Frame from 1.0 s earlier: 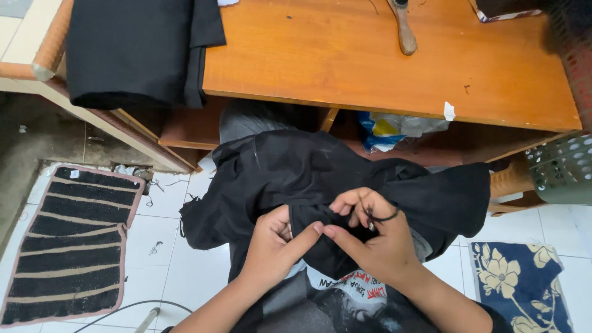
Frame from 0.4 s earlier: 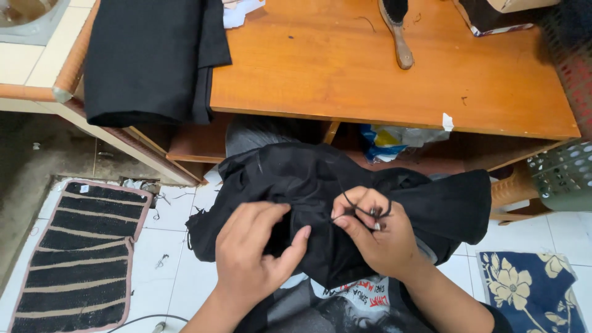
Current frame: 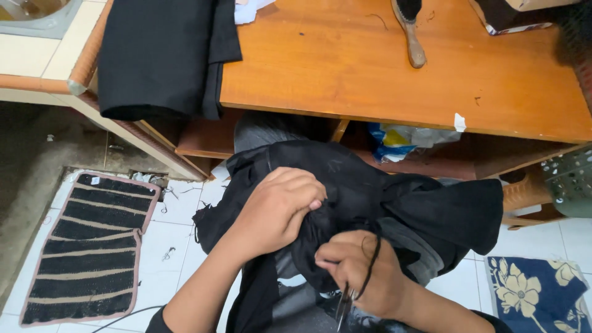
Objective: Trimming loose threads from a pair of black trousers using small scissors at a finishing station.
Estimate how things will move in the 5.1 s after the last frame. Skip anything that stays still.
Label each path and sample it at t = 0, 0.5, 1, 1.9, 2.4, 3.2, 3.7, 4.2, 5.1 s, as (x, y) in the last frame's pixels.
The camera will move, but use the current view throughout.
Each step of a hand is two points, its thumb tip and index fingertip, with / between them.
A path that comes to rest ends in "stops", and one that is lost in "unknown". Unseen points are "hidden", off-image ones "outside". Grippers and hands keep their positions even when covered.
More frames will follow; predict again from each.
small black thread scissors: (346, 303) (405, 284) (409, 254) (349, 226) (353, 224) (358, 219) (359, 218) stops
left hand: (314, 198)/(316, 206) (297, 191)/(306, 202) (331, 234)/(320, 247) (317, 221)/(321, 227) (327, 218)/(325, 225) (345, 213)/(334, 228) (341, 214)/(348, 208) stops
right hand: (316, 263)/(342, 278) (363, 257)/(387, 276) (366, 234)/(393, 251) (358, 224)/(373, 234) (364, 202)/(390, 235) (375, 199)/(395, 234) (375, 196)/(392, 235) (380, 193)/(401, 232) (377, 189)/(398, 231)

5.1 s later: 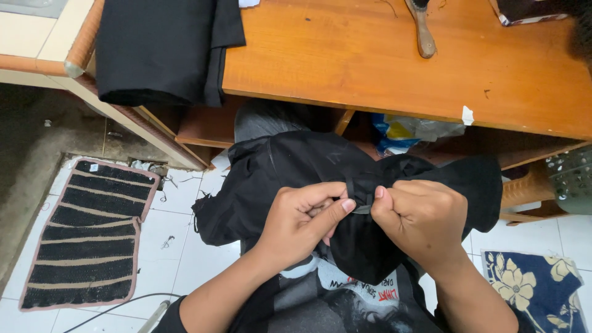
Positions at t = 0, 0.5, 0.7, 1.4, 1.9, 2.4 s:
small black thread scissors: (367, 207) (422, 195) (476, 186) (420, 184) (463, 179) (494, 190)
left hand: (347, 204)/(354, 201) (274, 179)/(279, 186) (189, 158)/(196, 169) (325, 219)/(288, 208) (324, 206)/(289, 232) (327, 220)/(321, 213)
right hand: (385, 181)/(405, 225) (438, 176)/(430, 211) (488, 170)/(473, 205) (397, 179)/(406, 181) (443, 175)/(457, 196) (533, 173)/(482, 206)

